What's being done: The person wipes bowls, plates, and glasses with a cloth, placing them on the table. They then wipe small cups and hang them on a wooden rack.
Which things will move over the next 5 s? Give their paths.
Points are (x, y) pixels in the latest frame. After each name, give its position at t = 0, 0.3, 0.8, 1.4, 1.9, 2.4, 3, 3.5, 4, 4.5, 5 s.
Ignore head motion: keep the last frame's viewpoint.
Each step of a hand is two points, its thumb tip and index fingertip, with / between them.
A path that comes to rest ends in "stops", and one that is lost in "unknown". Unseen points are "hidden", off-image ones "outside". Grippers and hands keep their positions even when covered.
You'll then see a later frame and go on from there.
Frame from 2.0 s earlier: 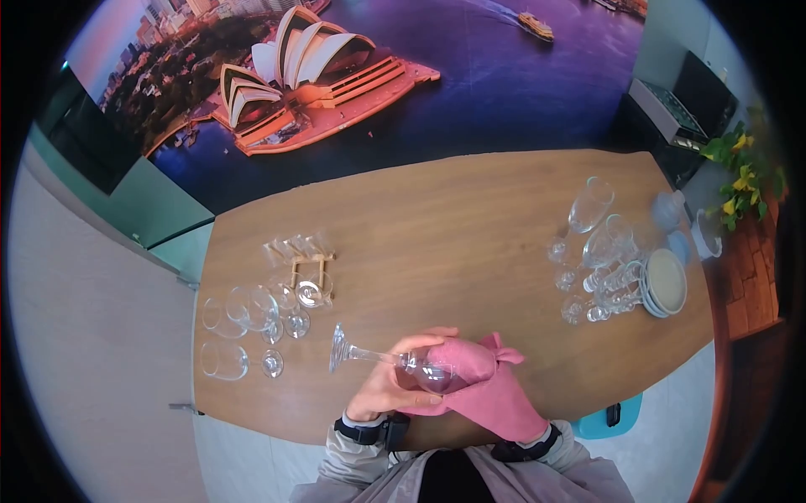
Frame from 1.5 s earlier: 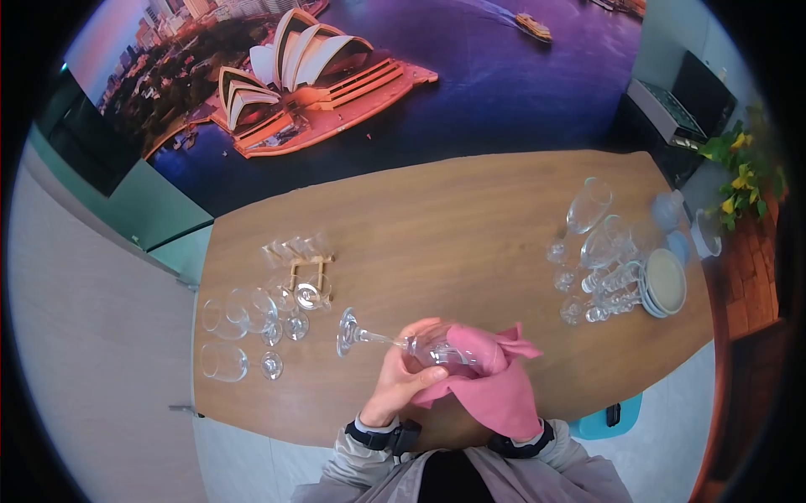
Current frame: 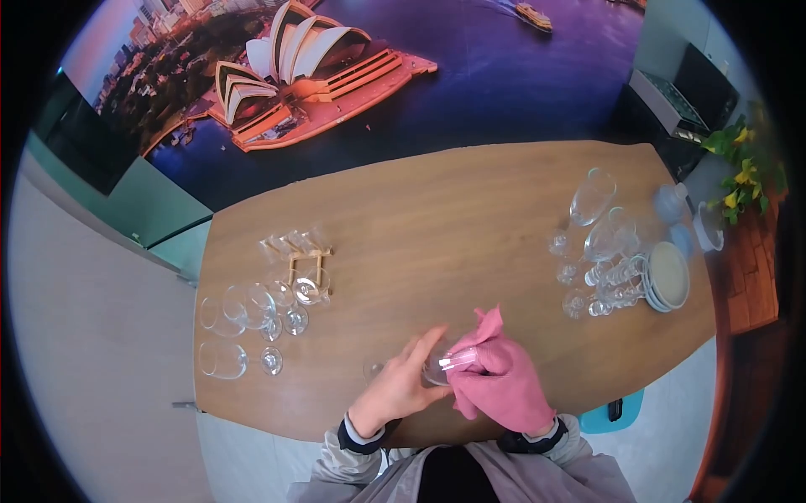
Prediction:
pink cloth: (500, 377) (502, 372) (512, 373) (502, 369) (496, 398) (521, 391) (513, 377) (485, 379) (466, 384) (440, 371) (506, 325)
clear wine glass: (441, 365) (446, 366) (448, 366) (436, 356) (455, 269) (528, 216) (540, 208) stops
clear wine glass: (233, 360) (233, 360) (233, 360) (233, 360) (233, 360) (233, 360) (233, 360) (233, 360) (230, 364) (382, 337) (479, 327)
left hand: (451, 388)/(444, 329) (461, 391)/(447, 331) (462, 391)/(452, 330) (443, 375)/(433, 321) (478, 308)/(439, 233) (545, 247)/(518, 188) (547, 234)/(515, 182) (328, 361)/(322, 357) (258, 362)/(264, 362) (409, 387)/(403, 371) (482, 390)/(473, 384)
right hand: (463, 375)/(457, 372) (479, 365)/(469, 368) (497, 366)/(482, 361) (493, 375)/(483, 378) (456, 395)/(459, 383) (490, 403)/(493, 388) (481, 409)/(481, 383) (464, 430)/(454, 405) (452, 428)/(442, 399) (411, 389)/(409, 354) (497, 334)/(506, 298)

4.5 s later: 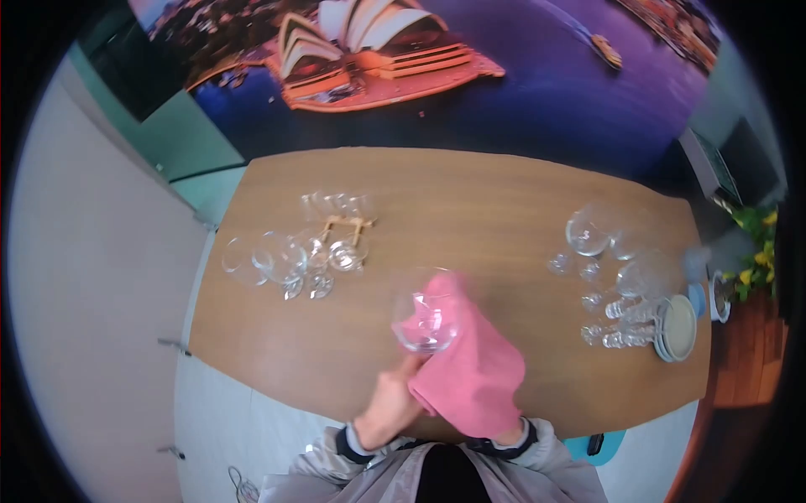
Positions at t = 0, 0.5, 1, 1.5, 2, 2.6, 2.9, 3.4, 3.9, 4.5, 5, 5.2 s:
pink cloth: (469, 365) (539, 333) (546, 355) (531, 325) (528, 327) (508, 357) (509, 361) (507, 380) (549, 378) (534, 376) (522, 379) (524, 379)
clear wine glass: (426, 318) (522, 329) (526, 325) (502, 341) (509, 334) (494, 313) (507, 308) (502, 308) (505, 342) (502, 343) stops
left hand: (431, 375)/(428, 358) (502, 391)/(494, 385) (481, 366)/(473, 400) (483, 378)/(471, 400) (484, 378)/(465, 395) (476, 362)/(472, 362) (471, 367)/(466, 342) (502, 351)/(472, 295) (465, 360)/(494, 317) (464, 358)/(498, 328) (455, 368)/(497, 340) (462, 368)/(501, 335)
right hand: (437, 377)/(441, 342) (531, 340)/(543, 308) (533, 327)/(522, 306) (507, 349)/(513, 313) (498, 337)/(507, 298) (486, 363)/(474, 339) (488, 371)/(480, 347) (488, 366)/(483, 335) (544, 389)/(540, 355) (494, 371)/(510, 336) (505, 373)/(495, 339) (486, 386)/(503, 343)

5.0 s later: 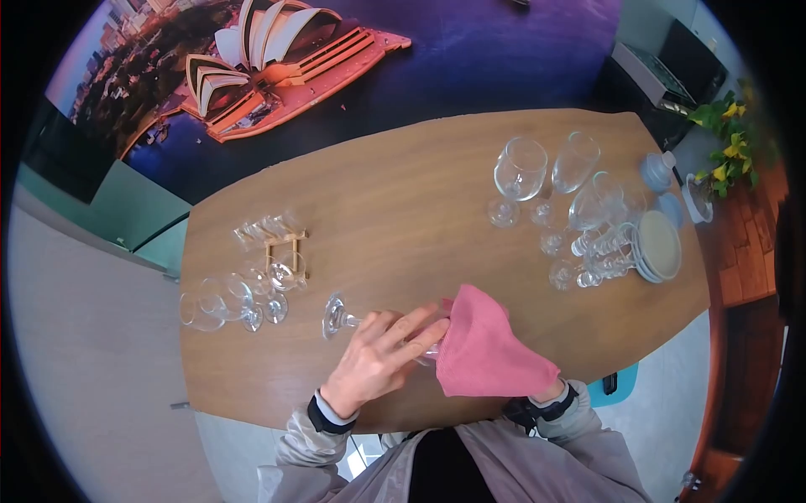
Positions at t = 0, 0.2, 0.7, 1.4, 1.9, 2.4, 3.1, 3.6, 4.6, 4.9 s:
pink cloth: (485, 352) (487, 351) (486, 352) (492, 357) (504, 340) (469, 374) (505, 344) (498, 370) (500, 360) (486, 359)
clear wine glass: (426, 334) (427, 334) (427, 353) (433, 355) (439, 349) (423, 331) (435, 256) (520, 224) (537, 224) (537, 224)
left hand: (408, 359)/(437, 322) (415, 357)/(440, 316) (430, 382)/(437, 313) (433, 386)/(445, 321) (430, 378)/(430, 316) (433, 382)/(416, 290) (468, 298)/(417, 219) (543, 255)/(506, 191) (360, 292)/(349, 282) (257, 320)/(249, 317)
right hand: (462, 352)/(446, 317) (449, 368)/(453, 320) (434, 343)/(449, 316) (456, 369)/(448, 326) (467, 348)/(464, 304) (445, 368)/(429, 342) (480, 351)/(476, 330) (516, 363)/(484, 354) (504, 376)/(477, 365) (474, 363)/(455, 344)

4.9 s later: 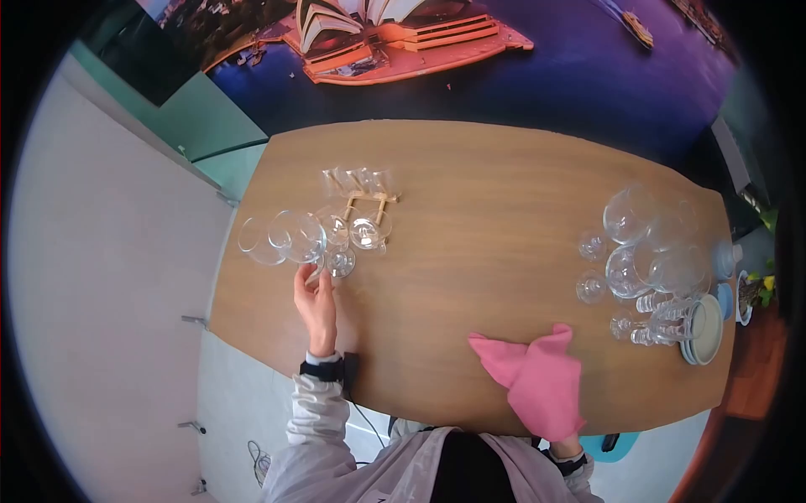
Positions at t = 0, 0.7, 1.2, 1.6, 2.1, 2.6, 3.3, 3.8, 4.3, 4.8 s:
pink cloth: (536, 380) (528, 361) (546, 326) (564, 318) (552, 329) (544, 343) (521, 364) (569, 351) (555, 354) (542, 354)
clear wine glass: (304, 240) (339, 285) (556, 296) (549, 330) (546, 344) (558, 300) (516, 315) (530, 318) (515, 331) (508, 365)
left hand: (322, 269)/(312, 263) (360, 311)/(360, 302) (509, 374)/(519, 342) (493, 377)/(507, 368) (490, 370)/(497, 361) (517, 350)/(520, 342) (521, 355)/(497, 287) (521, 362)/(479, 270) (499, 364)/(481, 287) (492, 390)/(502, 331)
right hand: (526, 380)/(512, 356) (516, 360)/(526, 327) (488, 357)/(495, 329) (546, 314)/(555, 286) (554, 319)/(544, 312) (530, 349)/(535, 318) (499, 381)/(495, 352) (527, 359)/(533, 321) (514, 373)/(513, 331) (527, 377)/(522, 332)

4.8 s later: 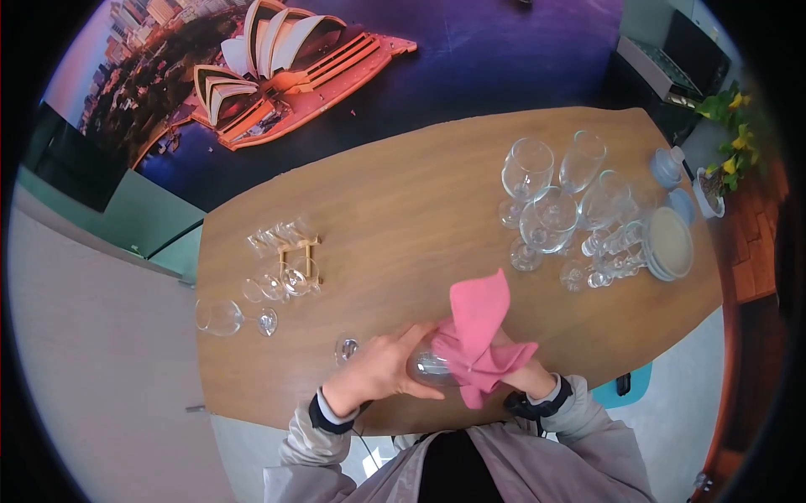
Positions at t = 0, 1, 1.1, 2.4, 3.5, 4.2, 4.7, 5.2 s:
pink cloth: (481, 337) (482, 368) (483, 370) (483, 373) (480, 370) (481, 372) (493, 350) (510, 346)
clear wine glass: (432, 361) (434, 344) (435, 343) (435, 357) (437, 349) (434, 361) (426, 345) (470, 336)
left hand: (442, 386)/(433, 329) (424, 366)/(436, 315) (428, 364)/(433, 312) (435, 379)/(430, 320) (439, 366)/(435, 314) (437, 381)/(435, 327) (447, 385)/(428, 313) (479, 367)/(471, 299)
right hand: (470, 364)/(456, 323) (449, 361)/(453, 340) (456, 385)/(450, 358) (446, 385)/(441, 352) (446, 373)/(445, 341) (432, 385)/(425, 356) (445, 373)/(445, 324) (476, 364)/(496, 297)

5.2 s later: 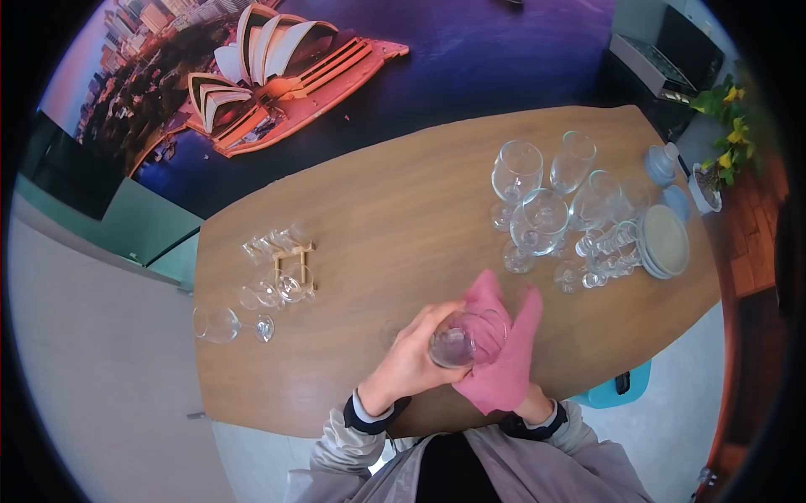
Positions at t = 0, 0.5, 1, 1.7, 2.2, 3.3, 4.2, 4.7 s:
pink cloth: (501, 350) (486, 367) (481, 401) (487, 412) (488, 409) (471, 380) (458, 329) (472, 311)
clear wine glass: (462, 340) (425, 281) (497, 275) (563, 284) (572, 275) stops
clear wine glass: (223, 323) (223, 323) (223, 323) (223, 323) (223, 323) (212, 326) (422, 331) (444, 331)
left hand: (472, 370)/(462, 303) (460, 315)/(415, 252) (516, 309)/(488, 244) (573, 319)/(550, 246) (582, 308)/(556, 256) (247, 321)/(244, 319) (435, 358)/(438, 344) (422, 357)/(414, 347)
right hand: (467, 368)/(486, 300) (475, 371)/(461, 353) (492, 404)/(481, 387) (525, 415)/(516, 400) (545, 416)/(534, 404) (495, 397)/(484, 391) (450, 318)/(434, 300) (441, 338)/(434, 316)

